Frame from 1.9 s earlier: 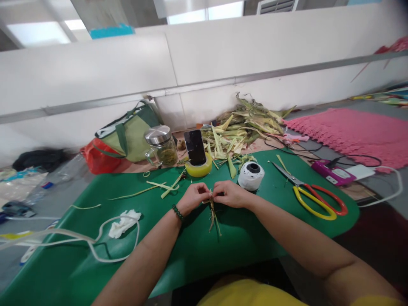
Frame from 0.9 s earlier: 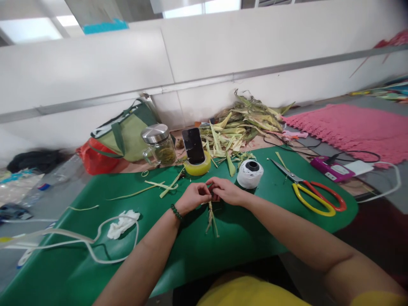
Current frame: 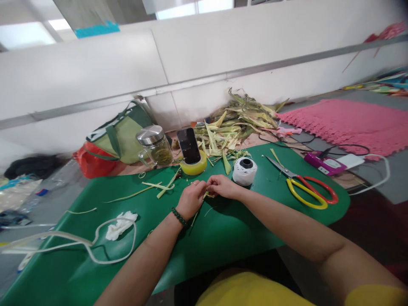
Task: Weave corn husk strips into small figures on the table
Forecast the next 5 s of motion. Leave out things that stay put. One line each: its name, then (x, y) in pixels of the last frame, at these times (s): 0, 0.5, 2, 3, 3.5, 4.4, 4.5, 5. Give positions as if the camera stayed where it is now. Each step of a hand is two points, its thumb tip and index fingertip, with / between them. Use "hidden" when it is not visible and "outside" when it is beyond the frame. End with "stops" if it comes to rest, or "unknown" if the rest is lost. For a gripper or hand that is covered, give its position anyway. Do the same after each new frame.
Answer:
left hand: (203, 188)/(206, 194) (203, 187)/(205, 193) (199, 189)/(201, 193) (210, 184)/(204, 189) (207, 184)/(203, 190) (204, 182)/(200, 186) stops
right hand: (207, 189)/(208, 187) (207, 186)/(207, 187) (219, 185)/(216, 189) (205, 182)/(209, 183) (207, 182)/(209, 185) (212, 186)/(207, 185) (210, 192)/(204, 188) (206, 189)/(206, 192)

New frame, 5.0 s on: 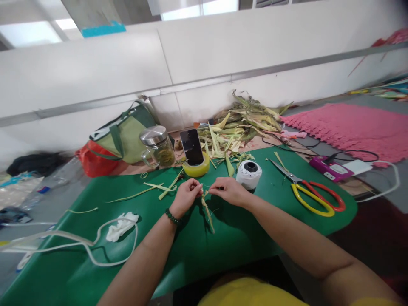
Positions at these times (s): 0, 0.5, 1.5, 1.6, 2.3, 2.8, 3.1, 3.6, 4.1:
braided corn husk figure: (205, 207) (212, 209) (212, 210) (213, 211) (201, 207) stops
left hand: (206, 185)/(201, 188) (207, 197)/(212, 199) (208, 197)/(210, 198) (207, 200)/(210, 201) (209, 191)/(207, 193) (209, 189)/(205, 191) (208, 188)/(205, 190) (205, 187)/(202, 183) (204, 195)/(208, 191)

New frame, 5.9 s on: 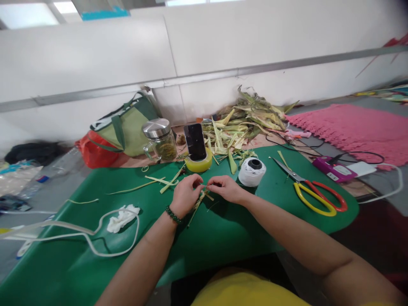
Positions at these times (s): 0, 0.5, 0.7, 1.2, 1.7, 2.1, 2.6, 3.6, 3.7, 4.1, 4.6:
braided corn husk figure: (200, 199) (201, 200) (201, 201) (201, 200) (200, 200) (199, 199) (198, 200) (211, 187) stops
left hand: (202, 186)/(202, 185) (202, 190)/(204, 186) (204, 190)/(205, 193) (199, 188)/(202, 191) (204, 190)/(205, 192) (196, 190)/(194, 196) (205, 184)/(202, 191) (215, 182)/(209, 191) (215, 182)/(211, 189) (217, 190)/(214, 183) (217, 185)/(212, 182)
right hand: (207, 187)/(208, 192) (207, 188)/(208, 192) (207, 188)/(207, 192) (208, 188)/(209, 192) (208, 188)/(208, 192) (214, 194)/(215, 199) (215, 190)/(212, 193) (216, 182)/(212, 183) (215, 186)/(212, 184) (215, 180)/(216, 183) (215, 180)/(216, 179)

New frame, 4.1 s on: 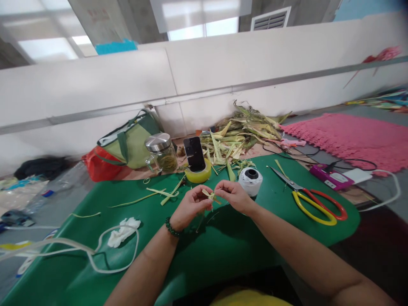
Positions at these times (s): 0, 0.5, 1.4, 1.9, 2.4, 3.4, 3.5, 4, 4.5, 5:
braided corn husk figure: (210, 198) (210, 199) (211, 200) (214, 206) (218, 205) (214, 207) (212, 203) stops
left hand: (216, 200)/(213, 194) (216, 196)/(211, 193) (212, 195)/(211, 197) (215, 196)/(210, 194) (217, 199)/(212, 201) (215, 195)/(214, 195) (213, 193)/(211, 194) (210, 193)/(206, 194) (211, 191)/(204, 194) (209, 191)/(203, 182)
right hand: (214, 190)/(216, 194) (214, 190)/(215, 190) (211, 193)/(213, 195) (212, 194)/(213, 194) (214, 194)/(213, 197) (211, 189)/(212, 195) (211, 191)/(213, 192) (209, 198)/(207, 201) (212, 194)/(218, 199) (213, 195)/(215, 197)

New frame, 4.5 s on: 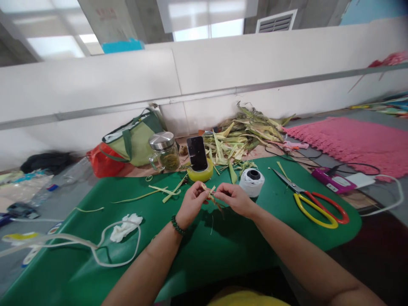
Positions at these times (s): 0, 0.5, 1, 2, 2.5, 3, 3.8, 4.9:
braided corn husk figure: (214, 200) (212, 201) (213, 203) (223, 212) (228, 208) (230, 199) (212, 199) (225, 205)
scissors with yellow and red handles: (303, 196) (303, 196) (303, 196) (301, 193) (363, 213) (286, 239) (260, 239) (262, 233)
left hand: (213, 190)/(206, 192) (211, 190)/(205, 181) (212, 194)/(210, 186) (214, 201)/(218, 205) (222, 200)/(221, 200) (222, 198)/(220, 199) (217, 193)/(214, 196) (228, 202)/(222, 204)
right hand: (214, 193)/(219, 198) (215, 194)/(217, 196) (216, 199)/(215, 194) (307, 198)/(304, 188) (337, 217)/(337, 202) (299, 243)/(262, 248) (269, 251)/(245, 251) (269, 232)/(252, 244)

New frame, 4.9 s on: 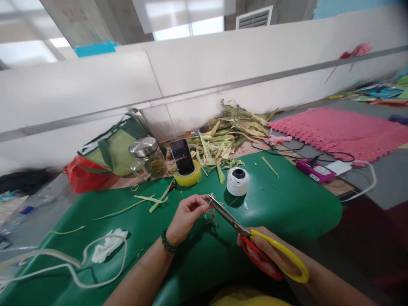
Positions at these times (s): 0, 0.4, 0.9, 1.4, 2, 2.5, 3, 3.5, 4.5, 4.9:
braided corn husk figure: (211, 209) (212, 210) (209, 207) (206, 203) (206, 198) (197, 191) (196, 192) (194, 193) (200, 197) (200, 206)
scissors with yellow and red handles: (247, 235) (246, 234) (281, 215) (285, 191) stops
left hand: (212, 206)/(207, 209) (212, 206)/(208, 210) (208, 202)/(205, 205) (195, 196)/(189, 203) (202, 199)/(204, 199) (195, 194)/(196, 196) (192, 194)/(196, 195) (193, 191)/(196, 193) (199, 197)/(200, 197) (200, 195)/(198, 196)
right hand: (252, 234)/(240, 247) (252, 231)/(241, 245) (271, 225)/(268, 217) (285, 194)/(292, 195) (211, 198)/(210, 195) (201, 190)/(203, 193) (197, 193)/(201, 197) (198, 191)/(195, 189) (200, 194)/(206, 197) (202, 195)/(205, 197)

